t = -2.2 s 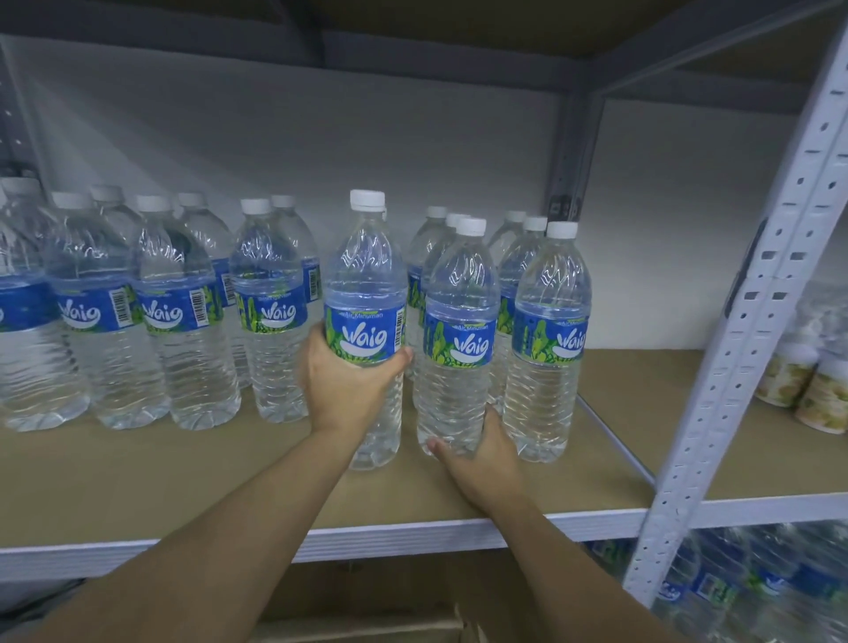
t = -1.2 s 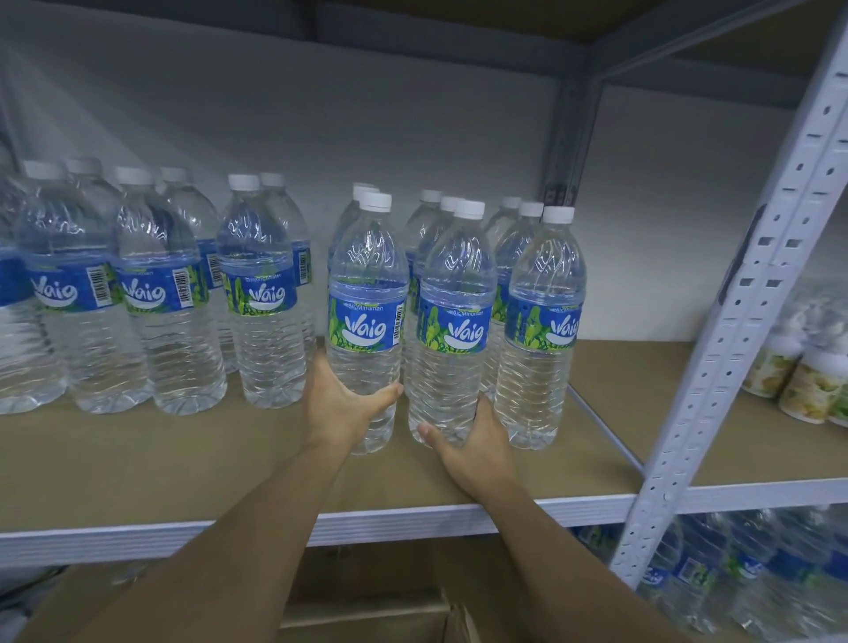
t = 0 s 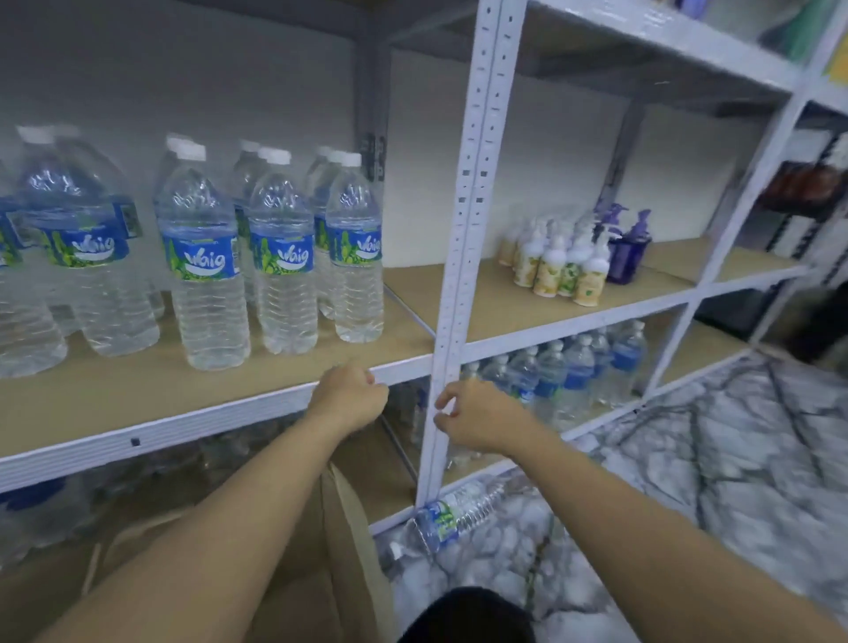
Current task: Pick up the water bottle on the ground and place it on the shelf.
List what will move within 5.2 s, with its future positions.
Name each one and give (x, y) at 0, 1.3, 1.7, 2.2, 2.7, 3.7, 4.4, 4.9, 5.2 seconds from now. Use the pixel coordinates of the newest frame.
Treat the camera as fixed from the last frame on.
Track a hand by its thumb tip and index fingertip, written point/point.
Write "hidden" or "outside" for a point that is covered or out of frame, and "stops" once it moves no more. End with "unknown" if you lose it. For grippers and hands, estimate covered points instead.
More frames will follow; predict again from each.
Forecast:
clear water bottle with blue-green label: (453, 518) (453, 518) (460, 511) (466, 535) (487, 555) (516, 561) (506, 532) (502, 535) (507, 545)
clear water bottle with blue-green label: hidden outside (566, 640) (574, 641) outside (596, 637) (590, 611) (585, 610) (591, 601)
left hand: (381, 384)/(373, 390) (511, 582)/(492, 561) (484, 507)/(439, 498) (487, 552)/(461, 539) (496, 587)/(474, 532) (537, 541)/(517, 556) (484, 519)/(489, 516) (529, 555)/(492, 518) (530, 565)/(500, 547)
right hand: (434, 416)/(438, 414) outside (548, 630)/(590, 630) (549, 628)/(589, 629) (552, 638)/(595, 637) (574, 629)/(607, 624) (568, 607)/(601, 596) (565, 608)/(594, 597) (568, 598)/(599, 589)

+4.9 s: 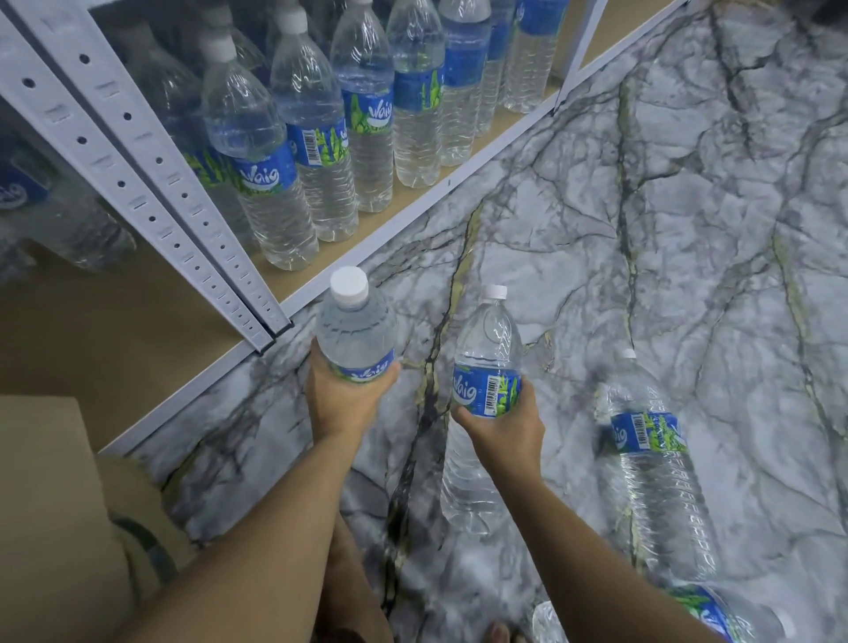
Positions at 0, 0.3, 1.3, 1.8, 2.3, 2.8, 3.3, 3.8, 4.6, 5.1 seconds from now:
left hand: (402, 365)/(341, 330) (403, 379)/(356, 369) unknown

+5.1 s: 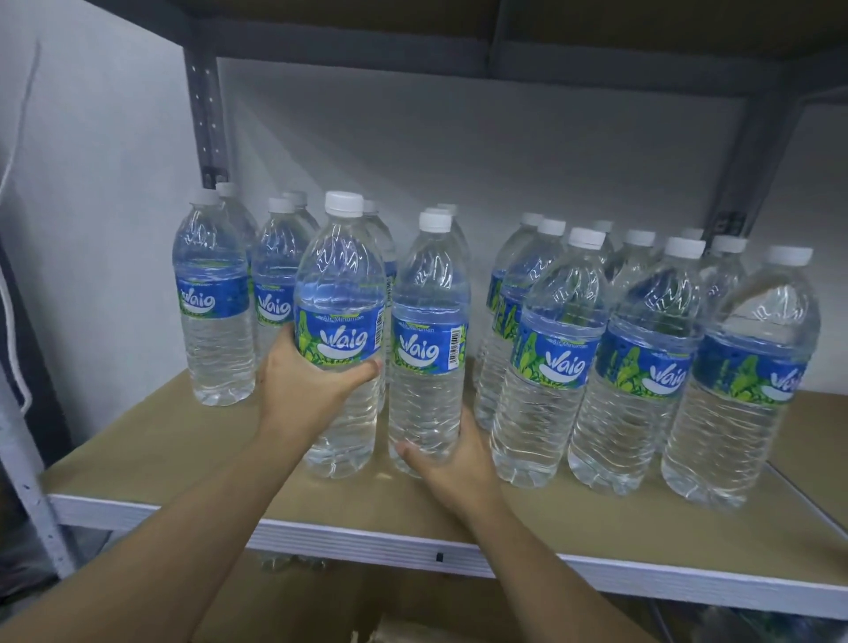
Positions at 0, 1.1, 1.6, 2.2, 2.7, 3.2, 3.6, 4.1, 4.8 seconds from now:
left hand: (380, 363)/(330, 328) (385, 366)/(338, 326) (385, 366)/(327, 328) (414, 509)/(402, 492) outside unknown
right hand: (392, 446)/(437, 396) (397, 441)/(451, 388) (398, 443)/(449, 390) (512, 520)/(505, 478) outside unknown

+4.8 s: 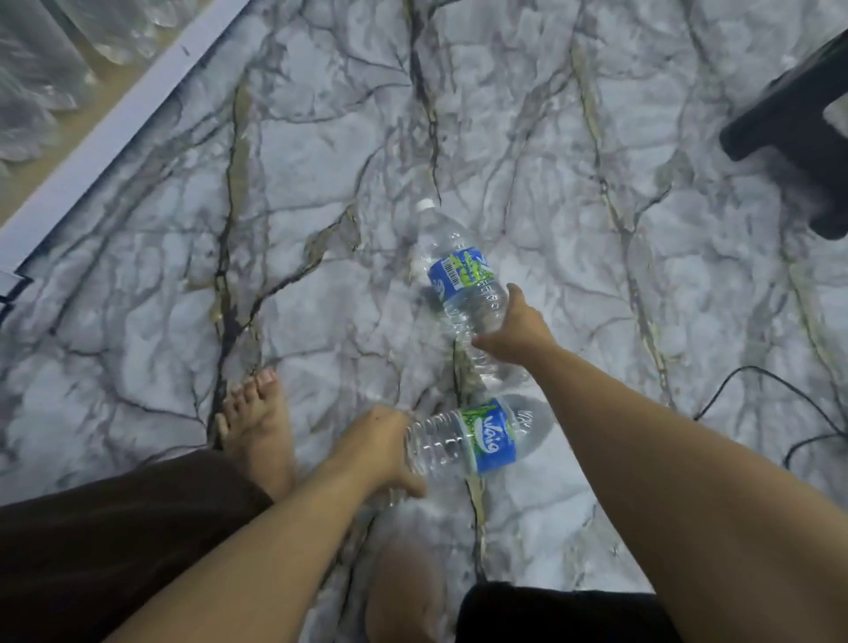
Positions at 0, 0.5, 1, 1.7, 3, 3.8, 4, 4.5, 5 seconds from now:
clear water bottle with blue-green label: (457, 443) (392, 398) (388, 387) (406, 376) (393, 390) (388, 393) (368, 382) (172, 246) hidden
clear water bottle with blue-green label: (472, 300) (529, 321) (512, 410) (489, 423) (504, 427) (505, 434) (490, 438) (451, 314) hidden
left hand: (430, 495)/(412, 433) (380, 442)/(350, 393) (387, 434)/(351, 396) (430, 420)/(349, 363) (432, 419)/(355, 398) (421, 426)/(372, 406) (408, 410)/(356, 400) (294, 308)/(219, 304) unknown
right hand: (480, 337)/(512, 285) (530, 373)/(563, 324) (479, 441)/(545, 420) (451, 420)/(509, 418) (458, 433)/(536, 433) (477, 435)/(519, 442) (457, 442)/(501, 437) (382, 349)/(470, 305) unknown

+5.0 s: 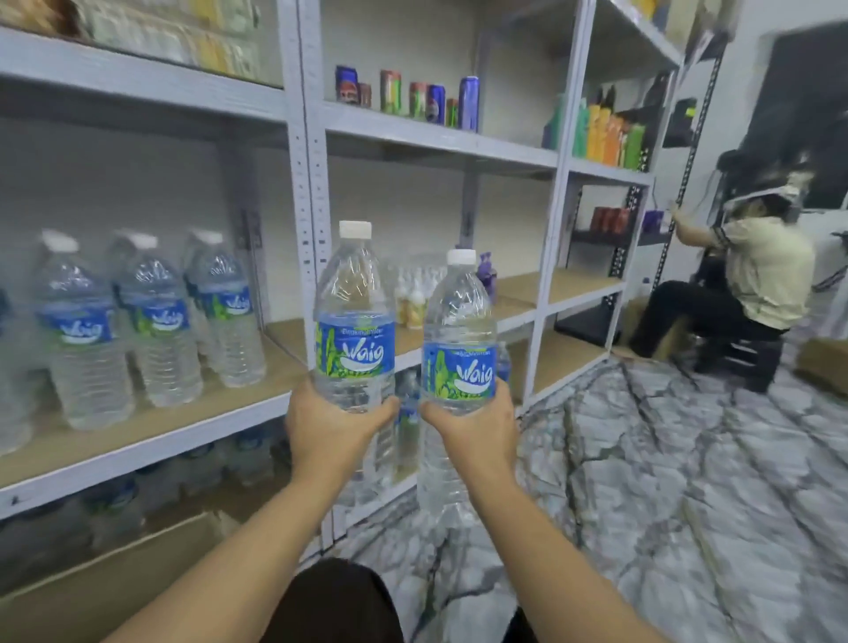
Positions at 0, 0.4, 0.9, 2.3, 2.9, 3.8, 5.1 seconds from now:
clear water bottle with blue-green label: (355, 369) (160, 324) outside outside outside outside outside
clear water bottle with blue-green label: (458, 387) (287, 333) outside outside outside outside outside
left hand: (398, 401)/(348, 379) (232, 356)/(141, 332) outside outside outside outside outside
right hand: (424, 403)/(468, 380) (242, 357)/(295, 325) outside outside outside outside outside

